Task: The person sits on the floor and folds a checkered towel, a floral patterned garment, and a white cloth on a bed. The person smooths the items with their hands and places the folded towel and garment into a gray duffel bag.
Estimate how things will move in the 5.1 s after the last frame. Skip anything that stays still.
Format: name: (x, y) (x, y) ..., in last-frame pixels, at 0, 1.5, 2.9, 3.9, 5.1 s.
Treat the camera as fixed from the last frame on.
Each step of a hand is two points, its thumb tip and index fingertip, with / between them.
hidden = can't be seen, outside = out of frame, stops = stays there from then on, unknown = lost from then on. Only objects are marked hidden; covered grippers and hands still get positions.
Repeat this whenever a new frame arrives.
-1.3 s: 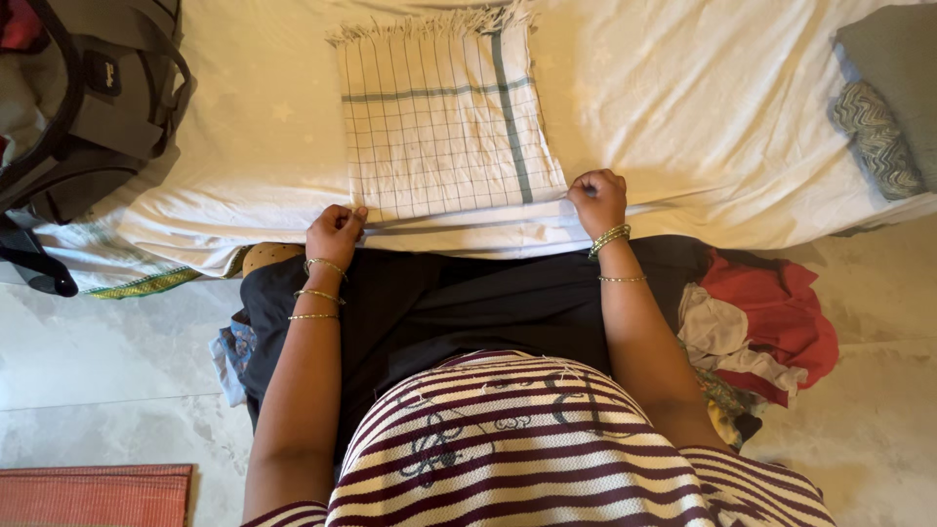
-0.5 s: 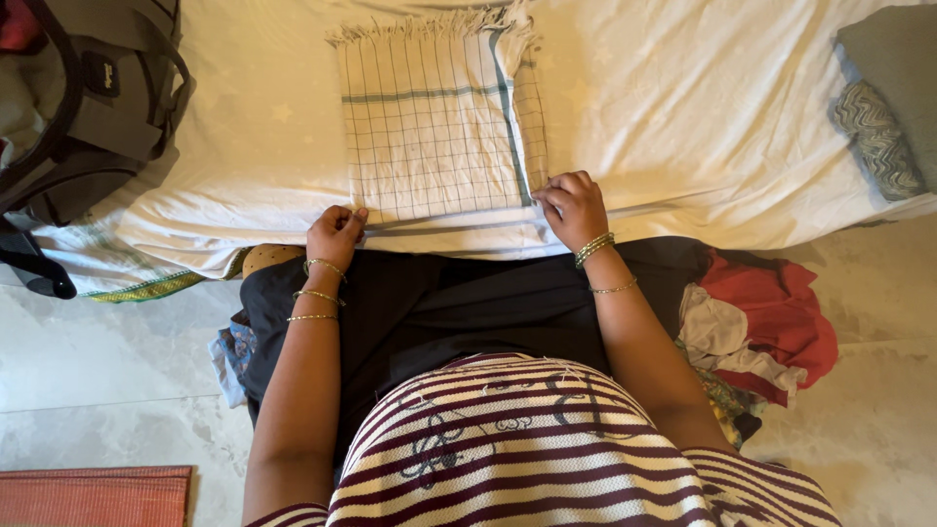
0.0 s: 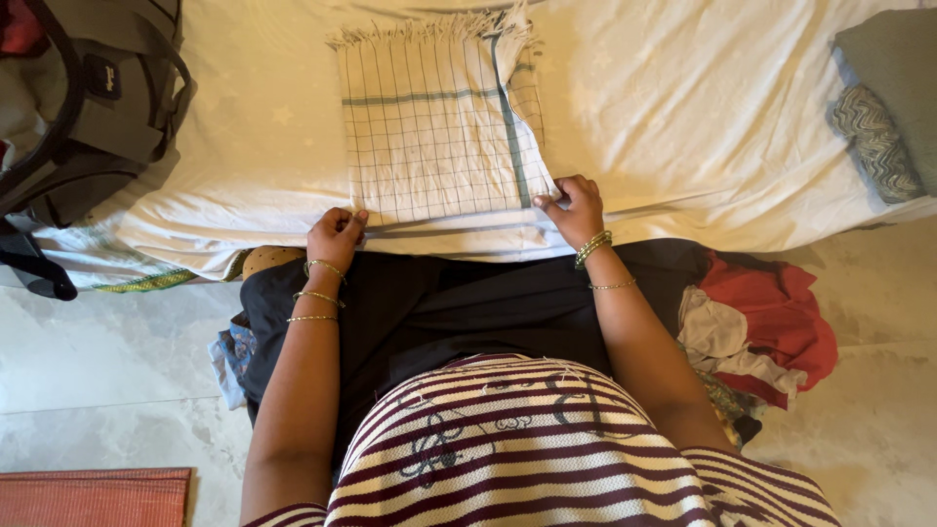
white checkered fringed towel: (442, 120) (424, 122) stops
left hand: (366, 212)/(356, 227) (339, 210)/(330, 199) (465, 132)/(458, 100) (454, 94)/(451, 65) (448, 126)/(432, 91)
right hand: (537, 200)/(554, 190) (564, 176)/(568, 162) (471, 124)/(487, 90) (461, 85)/(486, 58) (468, 107)/(500, 77)

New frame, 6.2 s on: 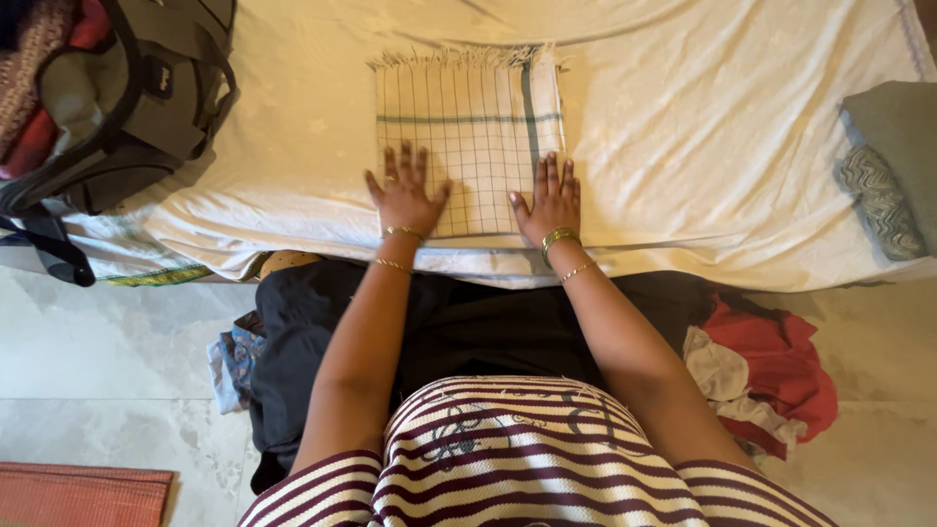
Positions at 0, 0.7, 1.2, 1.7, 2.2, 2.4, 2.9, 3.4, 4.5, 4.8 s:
left hand: (451, 182)/(424, 146) (435, 130)/(403, 104) (435, 108)/(402, 82) (432, 100)/(401, 75) (424, 93)/(392, 74) (420, 92)/(386, 68) (408, 138)/(374, 114) (421, 168)/(385, 140) (509, 189)/(515, 159) (506, 176)/(514, 146)
right hand: (513, 193)/(545, 159) (517, 139)/(549, 113) (519, 109)/(554, 86) (522, 98)/(559, 80) (526, 95)/(558, 78) (525, 103)/(556, 79) (534, 149)/(568, 122) (518, 202)/(509, 167) (456, 216)/(441, 159) (454, 201)/(440, 148)

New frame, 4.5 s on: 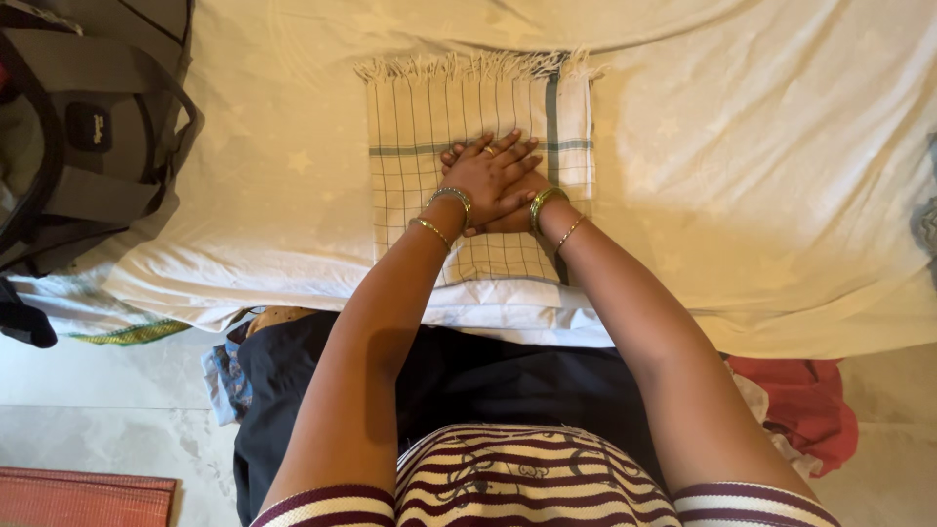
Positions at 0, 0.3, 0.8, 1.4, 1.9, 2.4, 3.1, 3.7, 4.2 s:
left hand: (529, 197)/(537, 158) (526, 180)/(536, 141) (523, 152)/(531, 115) (526, 136)/(531, 93) (516, 127)/(511, 81) (519, 141)/(510, 93) (523, 192)/(511, 142) (511, 194)/(490, 142) (505, 141)/(475, 95)
right hand: (468, 234)/(449, 164) (465, 214)/(448, 149) (458, 187)/(443, 125) (459, 171)/(446, 109) (462, 174)/(465, 109) (470, 192)/(466, 126) (477, 248)/(464, 173) (469, 262)/(453, 185) (467, 210)/(450, 136)

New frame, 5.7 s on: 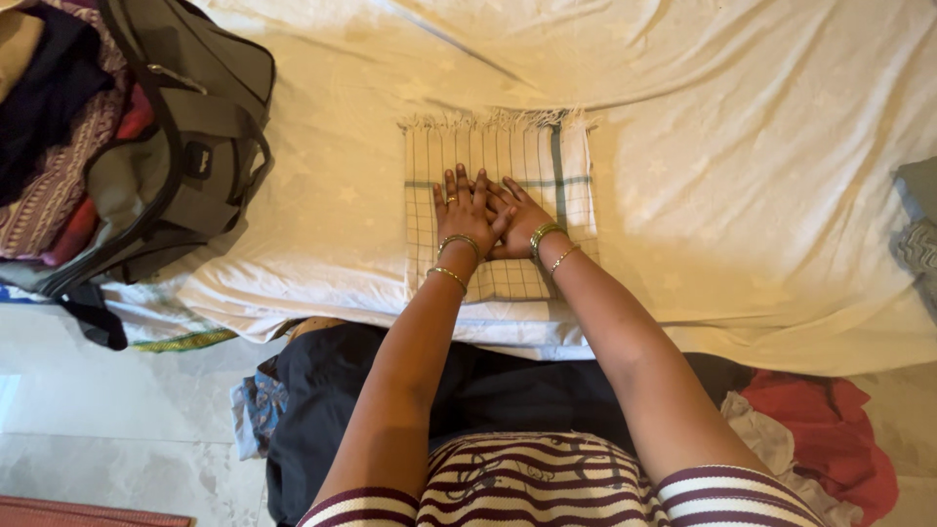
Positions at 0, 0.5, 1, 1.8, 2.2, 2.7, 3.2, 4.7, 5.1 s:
left hand: (514, 210)/(480, 170) (517, 235)/(482, 192) (503, 223)/(480, 188) (480, 229)/(448, 195) (452, 231)/(416, 200) (446, 236)/(412, 204) (447, 238)/(412, 206) (438, 241)/(417, 212) (574, 270)/(573, 232)
right hand: (482, 259)/(468, 203) (486, 287)/(471, 229) (483, 284)/(478, 213) (506, 225)/(538, 187) (530, 219)/(572, 189) (451, 242)/(455, 212) (473, 252)/(483, 219) (585, 248)/(619, 221) (584, 248)/(617, 224)

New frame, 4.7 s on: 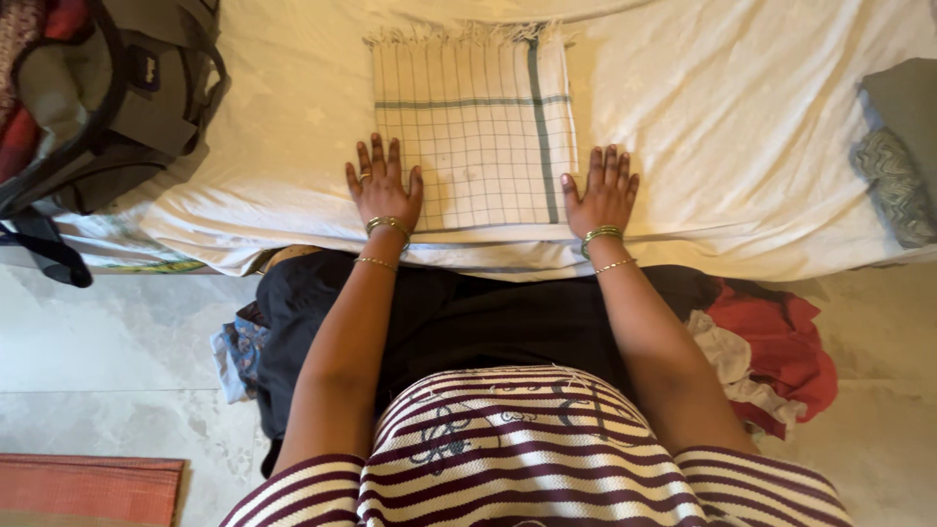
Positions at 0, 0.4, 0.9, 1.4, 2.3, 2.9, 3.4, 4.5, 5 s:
white checkered fringed towel: (474, 129) (474, 129) (474, 129) (474, 129) (477, 122) (491, 140) (438, 147) stops
left hand: (414, 170)/(391, 140) (554, 199)/(553, 159) (547, 211)/(534, 163) (462, 199)/(438, 156) (392, 196)/(377, 202) (398, 198)/(401, 192) (391, 199)/(398, 191) (402, 218)/(403, 199) (444, 225)/(429, 221)
right hand: (565, 175)/(600, 147) (565, 175)/(597, 150) (566, 180)/(600, 154) (565, 179)/(597, 155) (560, 184)/(580, 177) (585, 196)/(595, 170) (435, 205)/(412, 171) (532, 169)/(533, 155) (546, 169)/(528, 163)

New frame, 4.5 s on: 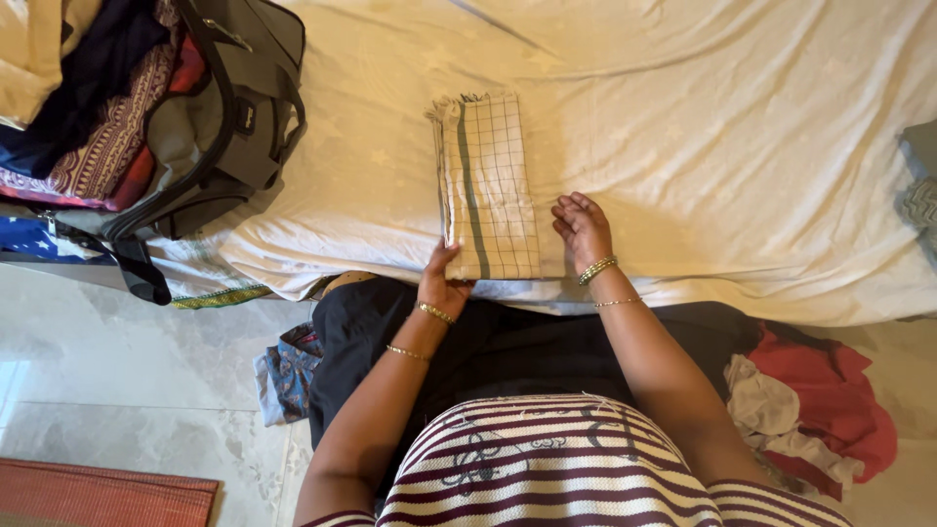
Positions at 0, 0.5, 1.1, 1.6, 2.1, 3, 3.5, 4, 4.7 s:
white checkered fringed towel: (486, 187) (487, 189) (543, 249) (548, 210) (555, 214) (549, 211) (557, 209) (553, 210) (604, 184)
left hand: (455, 249)/(454, 233) (491, 257)/(476, 253) (524, 275)/(540, 240) (463, 184)/(451, 193) (463, 191)/(450, 196) (470, 188)/(448, 196) (472, 187)/(452, 195) (470, 187)/(450, 194) (618, 179)/(605, 151)
right hand: (572, 208)/(573, 195) (586, 207)/(569, 202) (605, 200)/(577, 194) (677, 214)/(698, 205) (460, 226)/(467, 186) (607, 178)/(636, 154) (487, 234)/(496, 198) (555, 207)/(580, 174) (682, 199)/(634, 180)

